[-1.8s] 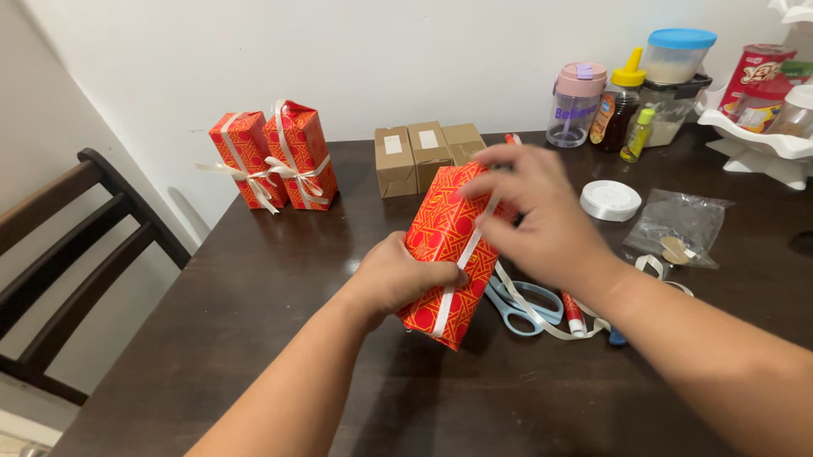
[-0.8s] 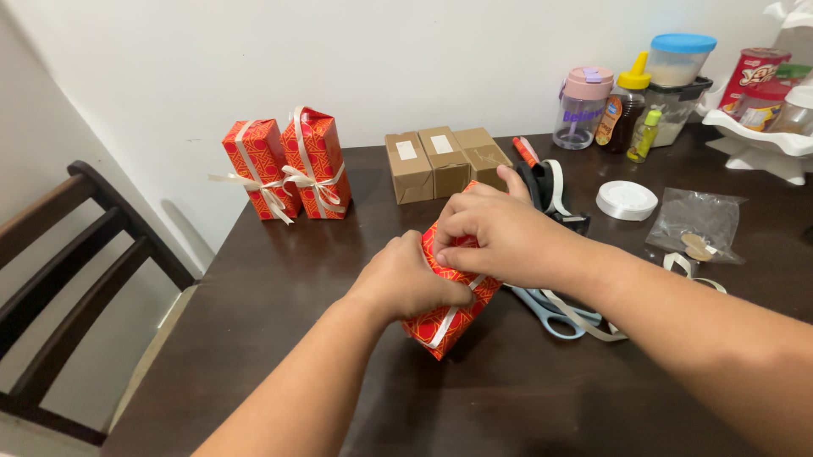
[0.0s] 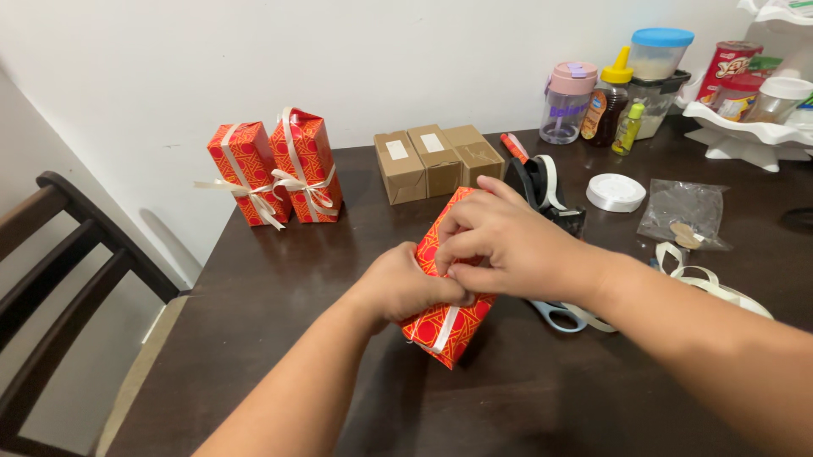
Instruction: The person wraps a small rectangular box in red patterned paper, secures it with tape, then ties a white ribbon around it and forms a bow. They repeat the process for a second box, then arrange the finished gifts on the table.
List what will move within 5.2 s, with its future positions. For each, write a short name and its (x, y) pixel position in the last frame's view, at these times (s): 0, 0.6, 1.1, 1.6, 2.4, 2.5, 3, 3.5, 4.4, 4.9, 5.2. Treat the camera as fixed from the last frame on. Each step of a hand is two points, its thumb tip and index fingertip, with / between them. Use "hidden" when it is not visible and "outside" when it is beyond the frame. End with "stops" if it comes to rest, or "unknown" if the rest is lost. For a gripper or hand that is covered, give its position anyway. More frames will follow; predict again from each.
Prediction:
red patterned gift box with white ribbon stripe: (455, 278) (477, 247) (510, 250) (507, 263) (435, 273) (428, 275) (432, 284) (426, 286) (431, 295) (447, 278) (450, 277)
left hand: (463, 300)/(453, 279) (480, 262)/(486, 256) (515, 290)/(485, 247) (514, 296)/(489, 265) (410, 318)/(400, 264) (400, 312)/(395, 265) (415, 327)/(407, 259) (421, 333)/(409, 266) (441, 308)/(432, 287) (461, 288)/(449, 274) (463, 290)/(450, 276)
right hand: (457, 280)/(448, 275) (513, 235)/(548, 156) (542, 229)/(549, 142) (536, 210)/(507, 170) (476, 250)/(475, 216) (466, 257)/(463, 216) (448, 292)/(432, 251) (451, 305)/(435, 265) (476, 296)/(465, 270) (600, 233)/(591, 232) (589, 242)/(591, 227)

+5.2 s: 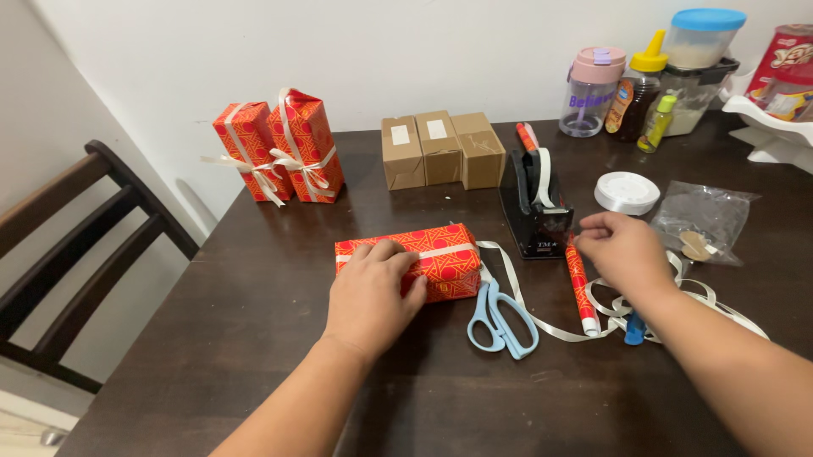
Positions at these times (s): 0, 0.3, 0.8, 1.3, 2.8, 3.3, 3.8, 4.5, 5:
left hand: (422, 278)/(413, 263) (421, 280)/(414, 265) (422, 280)/(416, 264) (418, 280)/(418, 267) (403, 284)/(409, 274) stops
right hand: (578, 243)/(585, 227) (558, 246)/(567, 205) (584, 207)/(577, 207) (558, 200)/(563, 207) (573, 213)/(592, 192) (567, 206)/(566, 201) (561, 208)/(563, 206) (565, 214)/(562, 209) (565, 215)/(557, 207)

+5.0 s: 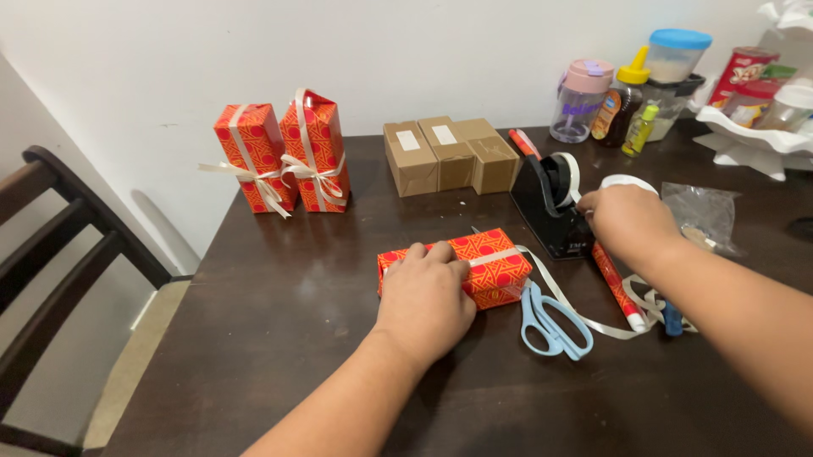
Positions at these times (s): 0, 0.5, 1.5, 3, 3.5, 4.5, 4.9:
red patterned gift box with white ribbon stripe: (457, 270) (471, 270) (484, 276) (451, 272) (460, 272) (469, 268) (460, 269)
left hand: (458, 299)/(460, 281) (456, 296)/(460, 272) (465, 292)/(466, 276) (460, 292)/(462, 266) (458, 298)/(459, 278) (449, 309)/(449, 236) (462, 261)/(429, 253)
right hand: (593, 217)/(582, 210) (593, 227)/(587, 209) (486, 242)/(482, 247) (466, 254)/(472, 212) (477, 256)/(468, 223) (488, 258)/(471, 224) (504, 171)/(465, 197)

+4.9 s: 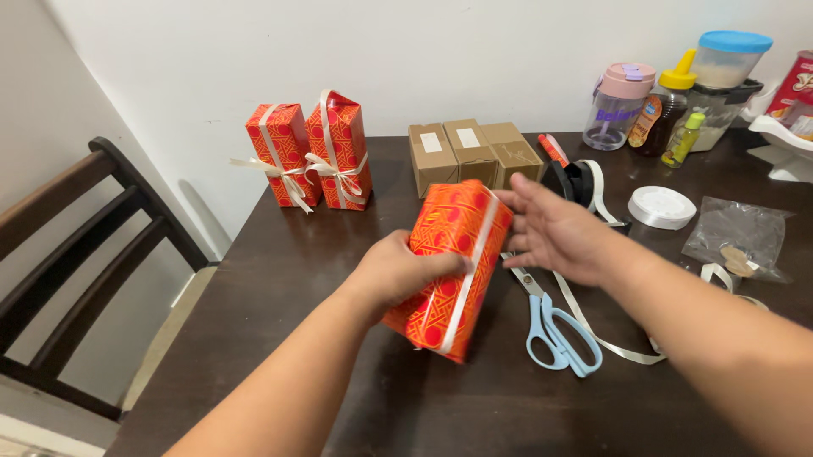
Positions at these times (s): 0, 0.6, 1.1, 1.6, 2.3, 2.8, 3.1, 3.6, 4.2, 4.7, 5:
red patterned gift box with white ribbon stripe: (448, 270) (410, 285) (404, 291) stops
long white ribbon: (642, 355) (642, 355) (642, 355) (642, 355) (614, 343) (616, 327) (637, 312) (777, 232) (751, 188) (663, 198) (489, 210)
left hand: (466, 264)/(438, 253) (409, 257)/(415, 280) (403, 257)/(412, 282) (387, 258)/(390, 283) (446, 252)/(436, 225) (515, 288)/(508, 257) (527, 284)/(531, 244) (589, 211)/(580, 216) (420, 153)/(421, 158) (318, 185)/(319, 195) (288, 199)/(283, 210)
right hand: (516, 176)/(479, 200) (444, 265)/(439, 249) (438, 272)/(439, 255) (435, 276)/(442, 259) (573, 290)/(576, 286) (561, 298)/(571, 296) (556, 273)/(558, 278) (615, 208)/(598, 203) (637, 187)/(611, 180) (586, 190)/(569, 163) (520, 219)/(512, 203)

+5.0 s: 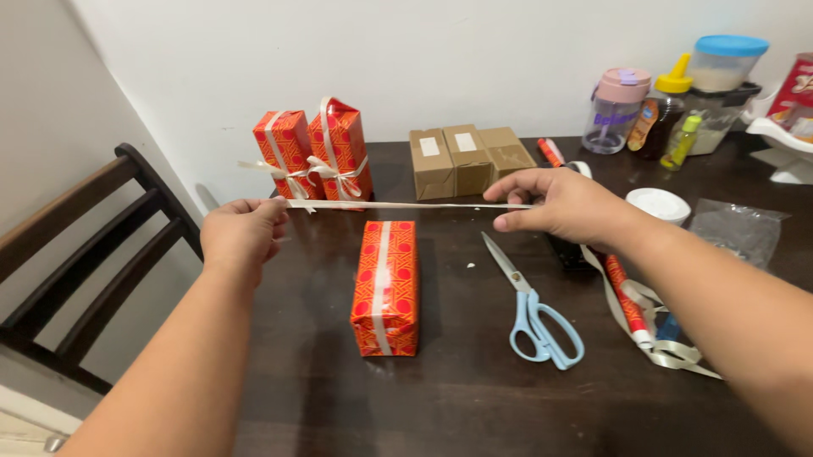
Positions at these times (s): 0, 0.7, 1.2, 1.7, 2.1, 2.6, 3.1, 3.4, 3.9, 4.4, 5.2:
red patterned gift box with white ribbon stripe: (386, 287) (386, 287) (386, 287) (400, 287) (410, 293) (419, 304) (427, 326) (416, 318) (413, 323) (417, 298) (440, 304)
long white ribbon: (406, 204) (365, 212) (348, 221) (356, 246) (359, 255) (350, 262) (342, 264) (337, 262) (341, 263) (333, 285) (345, 288)
left hand: (283, 200)/(279, 210) (295, 221)/(303, 222) (337, 249)/(333, 252) (360, 263)/(360, 266) (369, 271)/(366, 276) (334, 294)/(322, 287) (343, 298)/(333, 270) (357, 279)/(362, 263) (356, 286)/(376, 276) (351, 297)/(368, 299) (349, 287)/(351, 291)
right hand: (501, 220)/(496, 205) (476, 214)/(474, 209) (458, 256)/(452, 255) (437, 273)/(434, 279) (443, 272)/(438, 283) (473, 280)/(471, 281) (459, 258)/(466, 263) (405, 261)/(435, 217) (372, 292)/(415, 226) (383, 271)/(420, 208) (473, 290)/(472, 283)

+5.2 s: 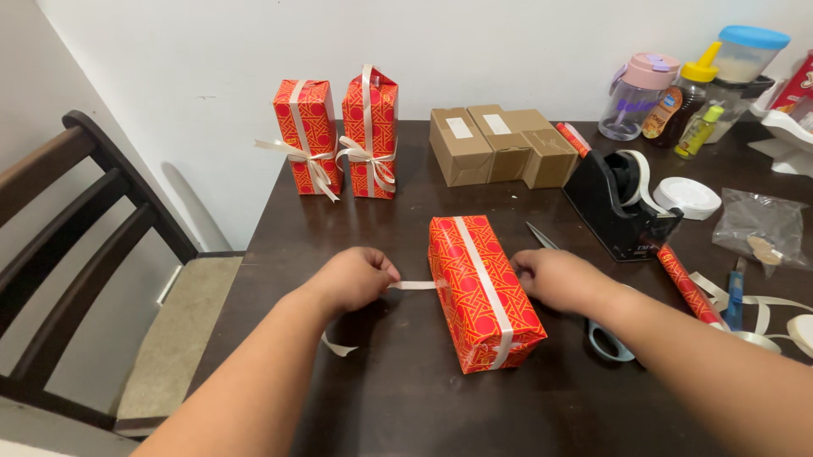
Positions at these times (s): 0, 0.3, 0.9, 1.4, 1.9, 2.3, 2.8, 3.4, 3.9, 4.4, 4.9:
red patterned gift box with white ribbon stripe: (483, 293) (483, 293) (472, 295) (472, 294) (495, 298) (498, 289) (499, 287) (503, 289) (506, 289) (518, 293) (520, 300)
long white ribbon: (417, 284) (411, 291) (404, 291) (422, 291) (441, 291) (434, 307) (438, 287) (567, 269) (580, 274) (585, 248) (562, 233)
left hand: (391, 281)/(392, 285) (370, 290)/(376, 289) (340, 290)/(342, 288) (418, 288)/(407, 299) (439, 303)/(425, 303) (405, 321)/(379, 314) (411, 267)/(369, 293) (452, 218)/(443, 242) (520, 286)/(476, 283) (501, 226)/(469, 242) (449, 192)/(452, 184)
right hand: (518, 279)/(513, 272) (526, 277)/(522, 266) (578, 256)/(575, 263) (506, 258)/(501, 261) (469, 298)/(489, 222) (476, 287)/(488, 221) (476, 281)/(488, 219) (614, 270)/(605, 263) (631, 271)/(639, 292) (638, 193)/(629, 219) (572, 209)/(566, 229)

